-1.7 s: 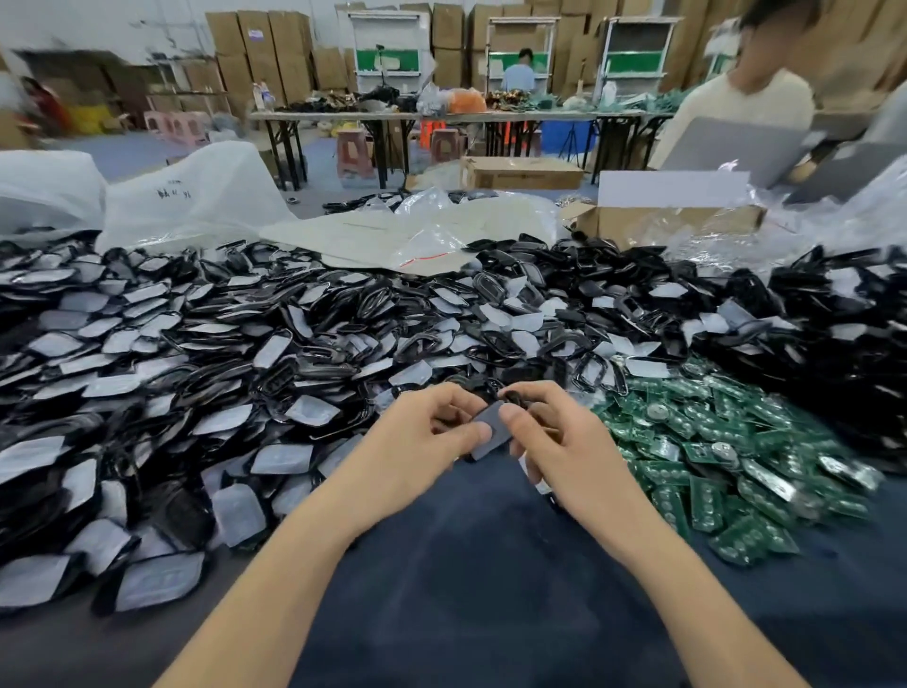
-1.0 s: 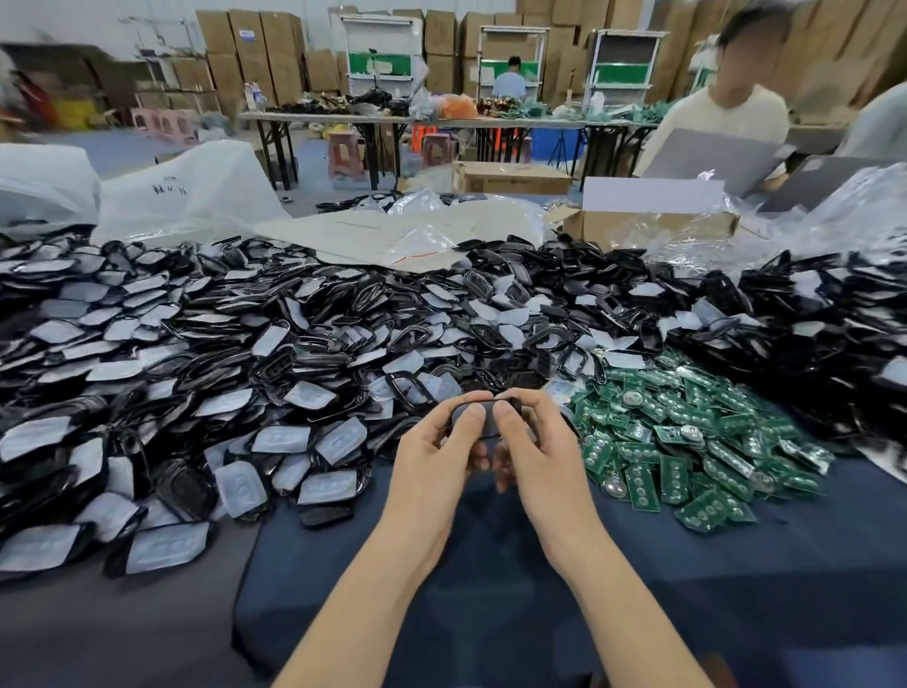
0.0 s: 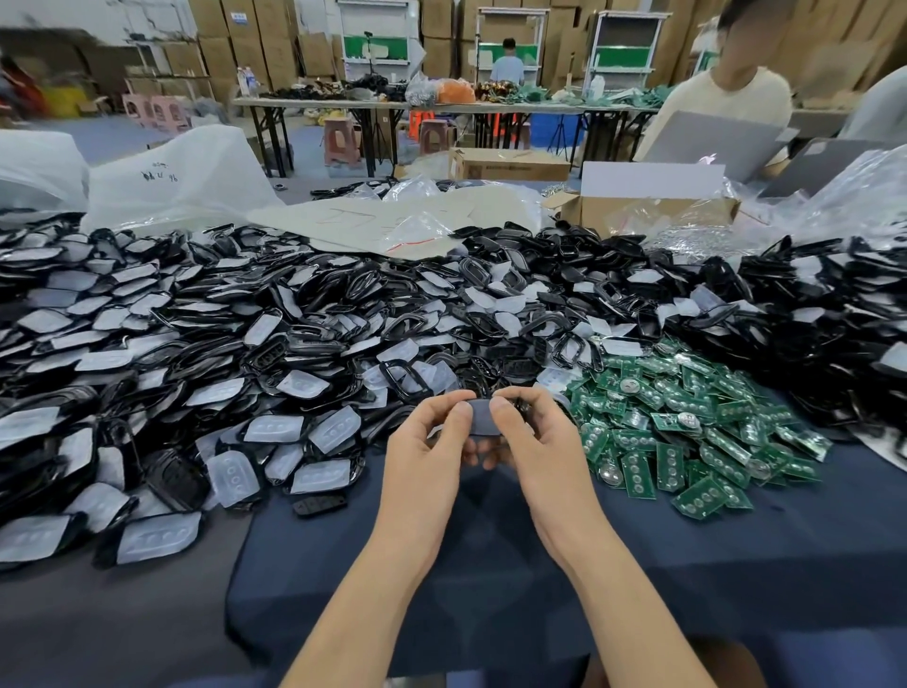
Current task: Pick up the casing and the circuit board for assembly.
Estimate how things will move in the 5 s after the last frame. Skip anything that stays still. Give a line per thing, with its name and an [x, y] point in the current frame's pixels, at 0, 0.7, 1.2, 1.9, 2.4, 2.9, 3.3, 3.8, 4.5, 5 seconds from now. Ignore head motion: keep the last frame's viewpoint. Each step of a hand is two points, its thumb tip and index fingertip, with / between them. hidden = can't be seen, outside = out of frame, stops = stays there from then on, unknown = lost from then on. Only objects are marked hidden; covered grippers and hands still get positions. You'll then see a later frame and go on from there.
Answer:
black key fob casing half with translucent button pad: [485, 417] [462, 453] stops
left hand: [464, 407]/[480, 399] [445, 433]/[457, 434] [449, 408]/[462, 405] [557, 281]/[557, 285] [605, 273]/[599, 268] [537, 214]/[520, 216] [573, 228]/[568, 225] [574, 252]/[580, 253] [552, 250]/[556, 246] [550, 235]/[548, 231]
right hand: [494, 401]/[489, 402] [502, 400]/[489, 396] [623, 361]/[601, 350] [650, 320]/[640, 306] [677, 330]/[679, 317] [621, 215]/[612, 211] [584, 224]/[582, 218] [579, 244]/[576, 261] [596, 253]/[583, 253] [646, 260]/[632, 245]

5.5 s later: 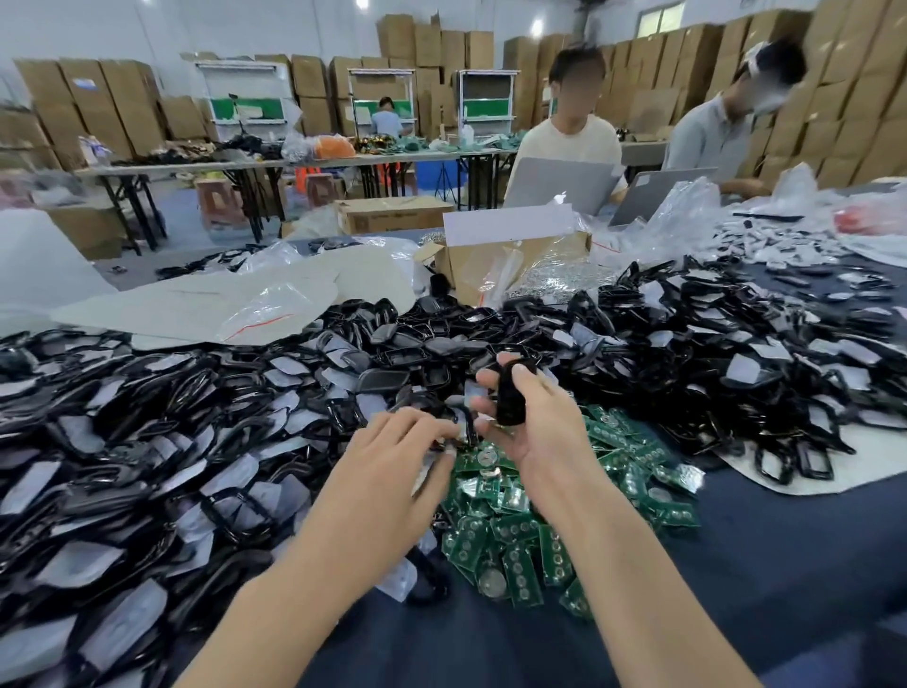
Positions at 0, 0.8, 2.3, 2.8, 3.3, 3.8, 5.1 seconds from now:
black key fob casing half: [510, 394] [509, 366] [386, 394] [364, 401] [342, 405] [337, 410] [333, 413]
green circuit board: hidden hidden [304, 417] [311, 407] [329, 413] stops
left hand: [452, 455]/[461, 432] [447, 437]/[458, 438] [316, 414]/[312, 396] [309, 413]/[318, 383] [313, 412]/[304, 405] stops
right hand: [514, 367]/[491, 359] [509, 364]/[504, 343] [379, 393]/[374, 374] [372, 403]/[356, 382] [352, 415]/[334, 391] [347, 419]/[327, 395] [346, 422]/[329, 398]

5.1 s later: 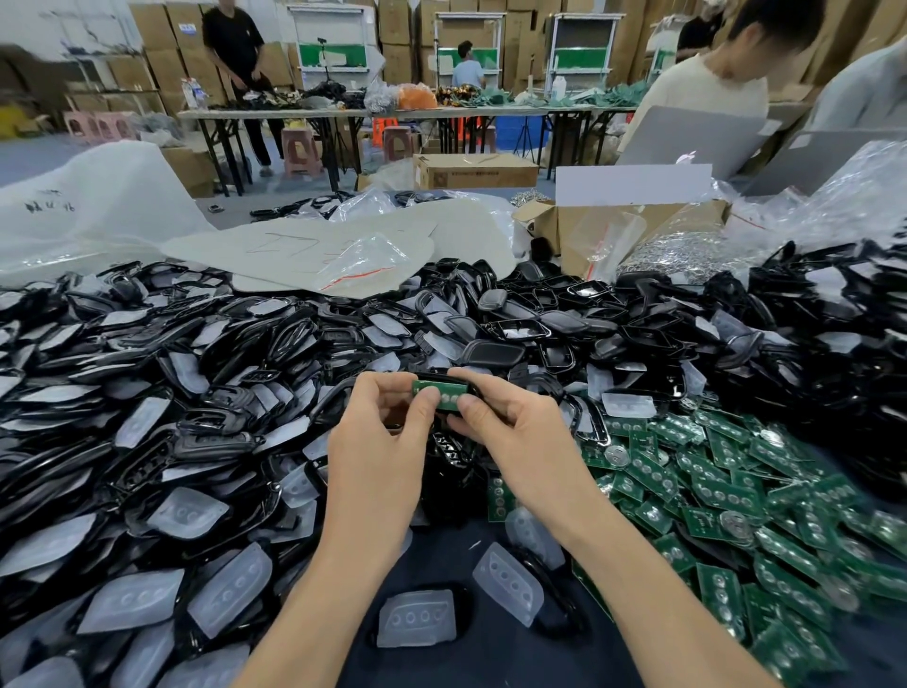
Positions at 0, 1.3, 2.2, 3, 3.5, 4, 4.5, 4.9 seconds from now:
black key fob casing half with translucent button pad: [419, 617] [419, 617] [419, 617] [419, 617] [426, 622] [399, 379] [422, 390] [429, 391]
black key fob casing half: [451, 389] [454, 385] [454, 384] [497, 371] [519, 370] [514, 377] [509, 384] [496, 404]
green circuit board: [442, 394] [444, 389] [451, 384] [495, 366] [519, 365] [514, 374] [502, 384] [490, 408]
left hand: [429, 386]/[418, 380] [436, 384]/[420, 378] [443, 378]/[437, 375] [406, 495]/[414, 492] [438, 605]/[437, 592] [405, 375]/[403, 367] [427, 384]/[423, 368] [433, 383]/[425, 367]
right hand: [463, 401]/[445, 371] [455, 402]/[444, 369] [458, 392]/[447, 363] [497, 372]/[496, 364] [520, 367]/[513, 356] [510, 373]/[517, 361] [501, 369]/[483, 358] [489, 376]/[469, 383]

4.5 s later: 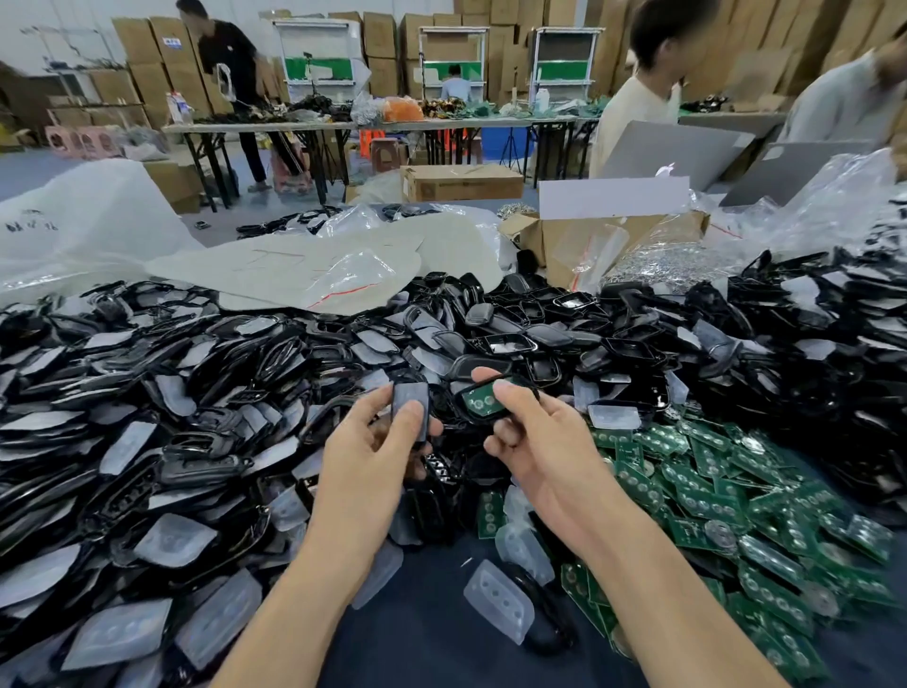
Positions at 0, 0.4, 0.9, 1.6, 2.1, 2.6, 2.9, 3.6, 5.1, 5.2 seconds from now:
black key fob casing half with translucent button pad: [410, 409] [416, 410] [414, 409] [424, 404] [422, 405] [418, 409] [426, 408] [454, 405] [455, 415] [462, 414]
black key fob casing half: [495, 400] [483, 420] [476, 418] [461, 418] [459, 420] [452, 421] [454, 423] [471, 401] [458, 405] [463, 404]
green circuit board: [488, 400] [477, 425] [475, 418] [460, 421] [457, 423] [449, 425] [451, 424] hidden hidden hidden
left hand: [414, 403]/[410, 386] [420, 402]/[411, 386] [416, 409]/[414, 384] [429, 407]/[431, 380] [427, 409]/[429, 381] [423, 416]/[412, 371] [426, 423]/[420, 375] [448, 424]/[453, 380] [451, 432]/[447, 403] [440, 419]/[450, 399]
right hand: [487, 386]/[469, 376] [474, 393]/[455, 400] [462, 419]/[445, 410] [452, 425]/[444, 408] [451, 425]/[438, 404] [448, 419]/[432, 400] [447, 424]/[449, 396] [458, 418]/[457, 390] [489, 385]/[455, 376] [493, 385]/[460, 374]

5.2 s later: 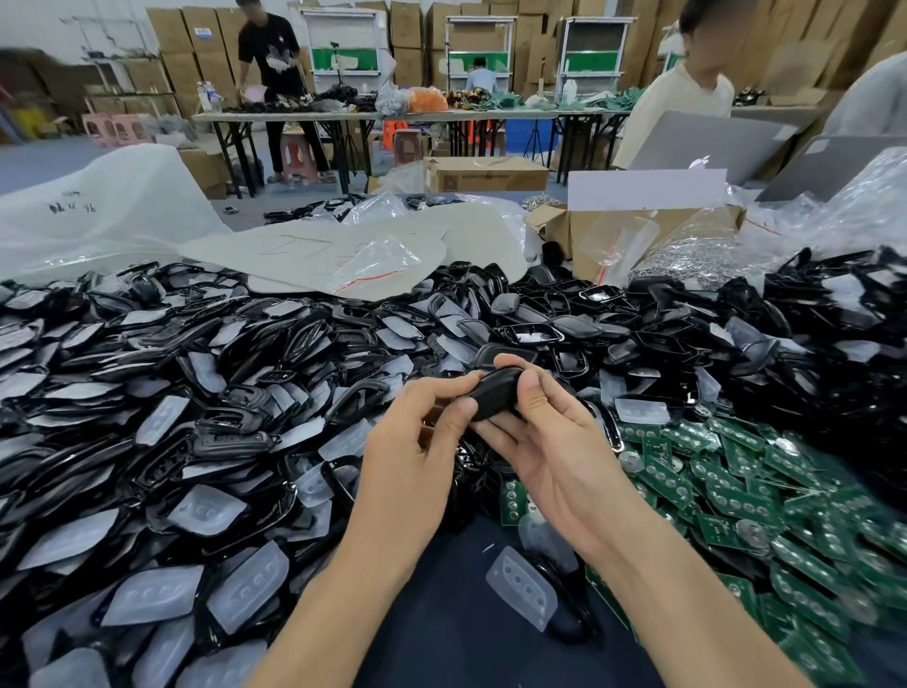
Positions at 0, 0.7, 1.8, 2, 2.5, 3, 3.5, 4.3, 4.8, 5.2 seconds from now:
black key fob casing half with translucent button pad: [490, 400] [477, 396] [462, 390] [465, 392] [459, 400] [456, 401] [460, 403] [468, 398] [477, 411] [468, 408]
black key fob casing half: [492, 390] [479, 385] [464, 380] [466, 382] [460, 390] [458, 393] [461, 395] [474, 388] [475, 402] [475, 412]
left hand: [468, 405]/[479, 385] [443, 394]/[457, 378] [452, 390]/[469, 365] [456, 397]/[474, 371] [459, 399]/[478, 375] [450, 402]/[473, 379] [460, 400]/[483, 378] [464, 388]/[480, 368] [462, 394]/[493, 390] [457, 401]/[484, 402]
right hand: [523, 373]/[489, 361] [509, 375]/[479, 362] [506, 381]/[498, 369] [504, 383]/[502, 376] [490, 390]/[502, 394] [480, 395]/[494, 403] [481, 399]/[491, 404] [489, 387]/[497, 390] [502, 378]/[498, 382] [500, 381]/[477, 368]

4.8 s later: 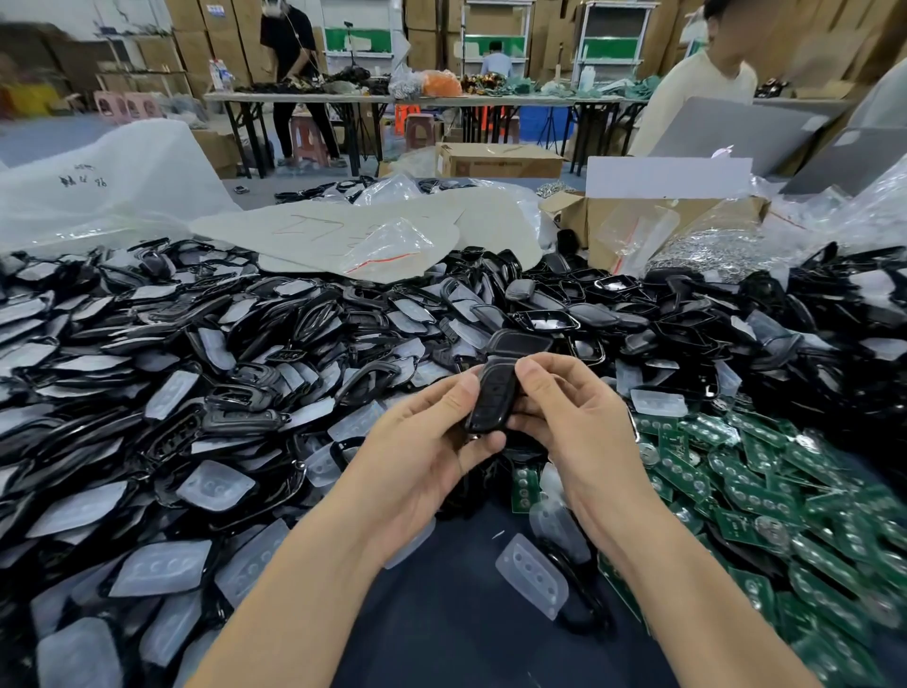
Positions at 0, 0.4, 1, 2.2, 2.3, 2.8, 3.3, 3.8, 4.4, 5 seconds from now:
black key fob casing half with translucent button pad: [492, 396] [483, 393] [502, 367] [484, 367] [483, 368] [489, 363] [505, 364] [521, 371] [514, 366] [479, 370]
black key fob casing half: [491, 386] [490, 397] [505, 374] [488, 374] [488, 375] [492, 371] [509, 375] [513, 375] [519, 375] [482, 379]
left hand: [478, 378]/[509, 375] [473, 385]/[500, 388] [492, 378]/[495, 362] [482, 380]/[489, 363] [479, 379]/[487, 363] [486, 378]/[487, 357] [486, 385]/[485, 373] [503, 404]/[494, 394] [504, 390]/[482, 376] [486, 384]/[477, 363]
right hand: [518, 364]/[514, 367] [517, 366]/[493, 352] [547, 353]/[532, 337] [532, 362]/[520, 343] [530, 365]/[517, 345] [531, 358]/[519, 338] [537, 354]/[517, 334] [550, 355]/[529, 322] [552, 348]/[533, 323] [523, 363]/[510, 345]

